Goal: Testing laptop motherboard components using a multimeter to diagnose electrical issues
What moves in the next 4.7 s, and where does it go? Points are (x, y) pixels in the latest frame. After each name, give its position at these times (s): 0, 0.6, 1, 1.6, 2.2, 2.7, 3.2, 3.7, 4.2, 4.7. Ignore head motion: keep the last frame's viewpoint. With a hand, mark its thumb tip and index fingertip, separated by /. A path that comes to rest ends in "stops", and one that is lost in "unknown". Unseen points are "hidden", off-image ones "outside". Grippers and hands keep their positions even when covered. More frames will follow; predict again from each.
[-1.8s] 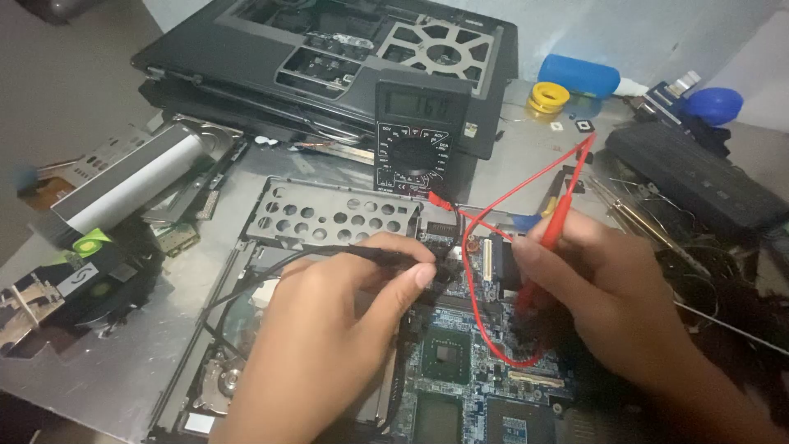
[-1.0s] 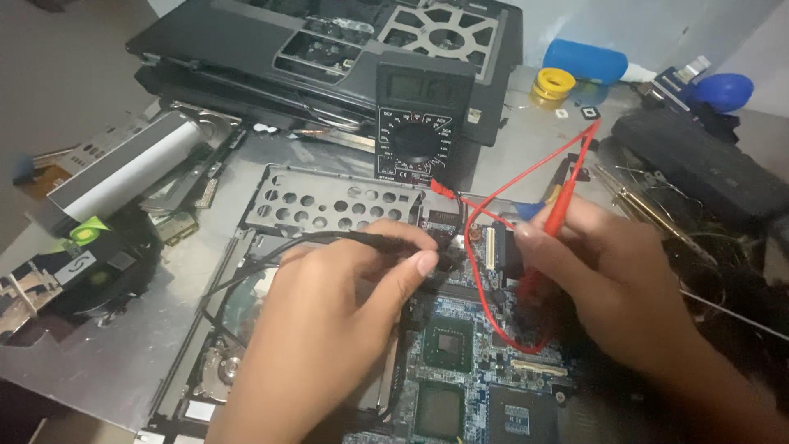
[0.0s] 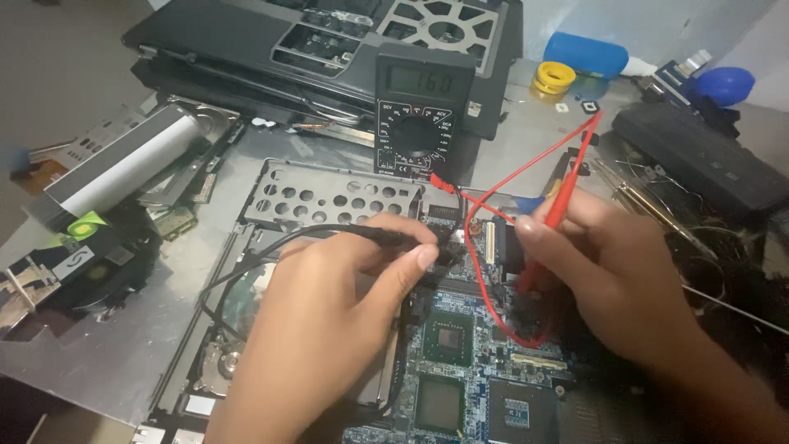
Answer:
left hand: (423, 253)/(416, 283) (424, 251)/(426, 274) (422, 253)/(410, 286) (423, 254)/(396, 301) (422, 255)/(399, 297) (423, 255)/(410, 287) (420, 253)/(412, 285) (423, 251)/(422, 271) (425, 254)/(410, 284) (424, 256)/(401, 293)

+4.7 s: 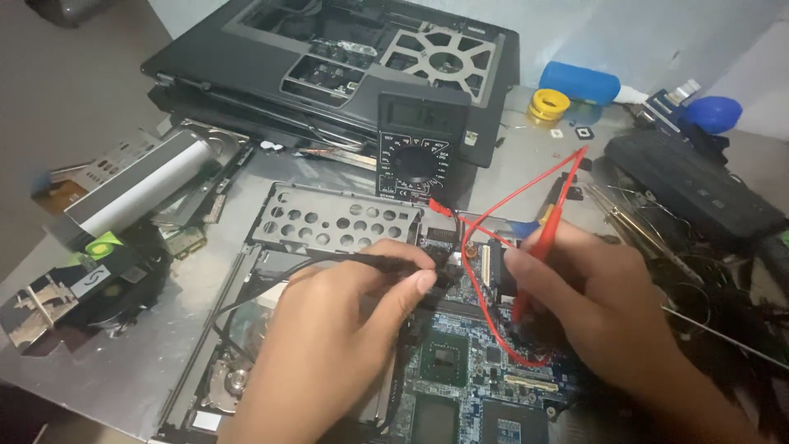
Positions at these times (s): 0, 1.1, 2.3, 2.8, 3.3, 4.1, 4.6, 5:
left hand: (421, 280)/(399, 314) (424, 281)/(414, 299) (422, 281)/(409, 306) (422, 281)/(419, 293) (420, 282)/(410, 305) (418, 281)/(413, 303) (421, 280)/(422, 294) (425, 285)/(437, 286)
right hand: (512, 258)/(519, 291) (517, 256)/(526, 289) (516, 254)/(523, 295) (516, 257)/(528, 293) (515, 255)/(524, 295) (512, 252)/(516, 268) (505, 260)/(514, 261) (505, 258)/(516, 261)

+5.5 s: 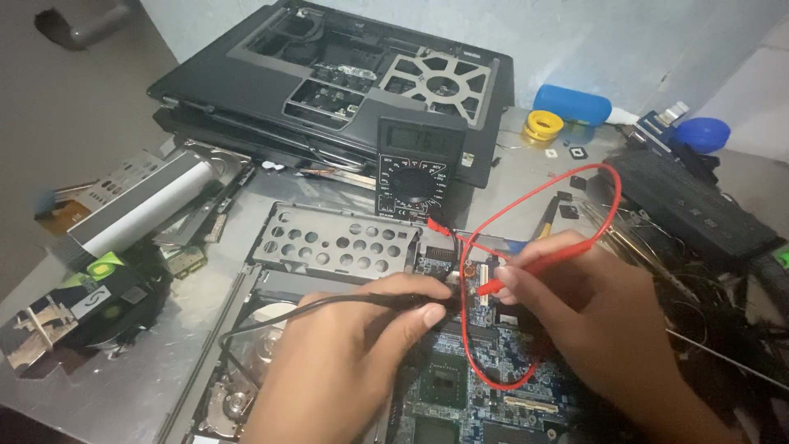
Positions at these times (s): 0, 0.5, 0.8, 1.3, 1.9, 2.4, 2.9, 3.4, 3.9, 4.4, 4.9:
red multimeter probe: (536, 266) (535, 266) (535, 265) (534, 267) (531, 269) (533, 265) (526, 275) stops
black multimeter probe: (404, 301) (404, 300) (405, 303) (406, 306) (406, 305) (404, 305) (387, 286) (382, 281) stops
left hand: (430, 310)/(445, 306) (427, 307)/(439, 299) (431, 310)/(443, 301) (431, 310)/(444, 304) (427, 312)/(445, 306) (429, 310)/(443, 303) (412, 299)/(418, 307) (407, 295)/(411, 309) (409, 296)/(414, 300) (409, 297)/(413, 303) (410, 297)/(416, 295)
right hand: (503, 272)/(513, 277) (505, 274)/(514, 279) (506, 272)/(514, 276) (503, 277)/(507, 282) (506, 282)/(506, 282) (503, 278)/(508, 282) (499, 286)/(510, 293) (497, 292)/(502, 287) stops

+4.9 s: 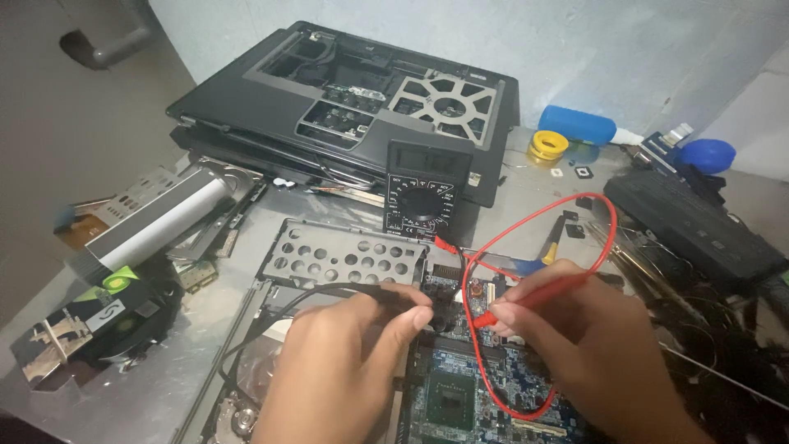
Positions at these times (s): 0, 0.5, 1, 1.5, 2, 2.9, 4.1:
left hand: (418, 315)/(424, 313) (418, 314)/(421, 320) (417, 316)/(424, 317) (420, 316)/(421, 322) (419, 315)/(422, 317) (419, 316)/(412, 329) (420, 315)/(415, 329)
right hand: (499, 312)/(513, 308) (500, 312)/(515, 310) (502, 311)/(512, 307) (500, 310)/(513, 307) (502, 310)/(513, 308) (502, 311)/(509, 313) (513, 303)/(519, 305)

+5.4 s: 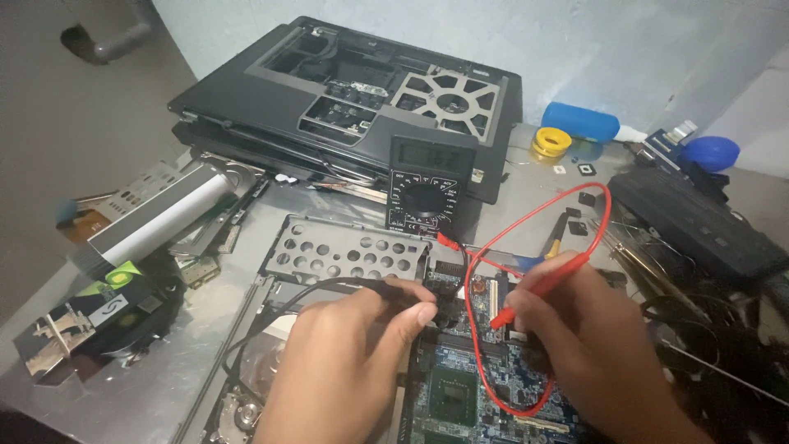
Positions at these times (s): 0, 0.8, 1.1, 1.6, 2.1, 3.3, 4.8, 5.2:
red multimeter probe: (540, 289) (540, 289) (540, 290) (534, 286) (532, 287) (787, 175) hidden hidden
small brush with blue bristles: (556, 244) (556, 244) (556, 244) (556, 244) (556, 244) (556, 244) (655, 281) (606, 289)
right hand: (518, 300)/(519, 300) (519, 302)/(517, 303) (516, 309)/(538, 264) (550, 271)/(518, 291) (541, 279)/(533, 283) (767, 192)/(745, 193) (604, 268)/(668, 276) (672, 213)/(686, 225)

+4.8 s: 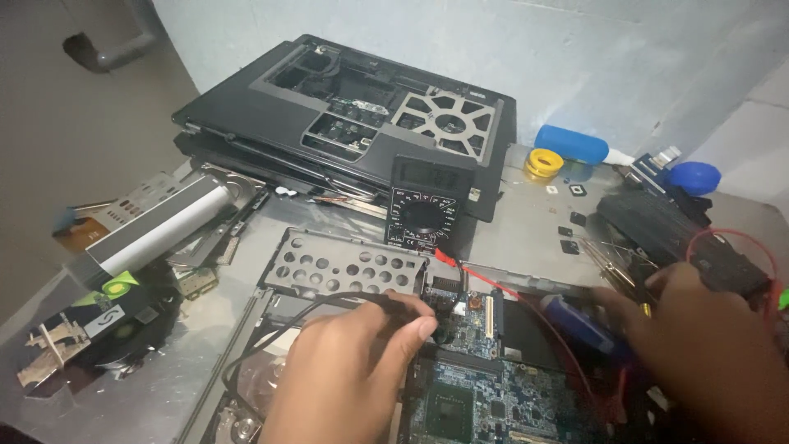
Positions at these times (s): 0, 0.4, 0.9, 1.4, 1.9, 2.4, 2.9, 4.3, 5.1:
black multimeter probe: (396, 307) (395, 307) (395, 307) (392, 304) (381, 297) (383, 298) (376, 297) (24, 302) (333, 309)
small brush with blue bristles: (644, 300) (598, 306) (519, 317) (533, 314) (535, 316) (521, 326) (540, 318) (534, 313) (521, 331)
left hand: (418, 325)/(419, 336) (419, 324)/(420, 335) (420, 324)/(425, 329) (415, 319)/(417, 327) (405, 310)/(402, 317) (405, 310)/(408, 317) (399, 309)/(406, 314) (31, 298)/(62, 292) (355, 317)/(312, 389)
right hand: (595, 286)/(656, 295) (659, 234)/(672, 246) (498, 317)/(496, 351) (499, 316)/(498, 334) (503, 318)/(504, 334) (496, 331)/(489, 343) (500, 324)/(503, 317) (500, 317)/(503, 318) (493, 333)/(485, 321)

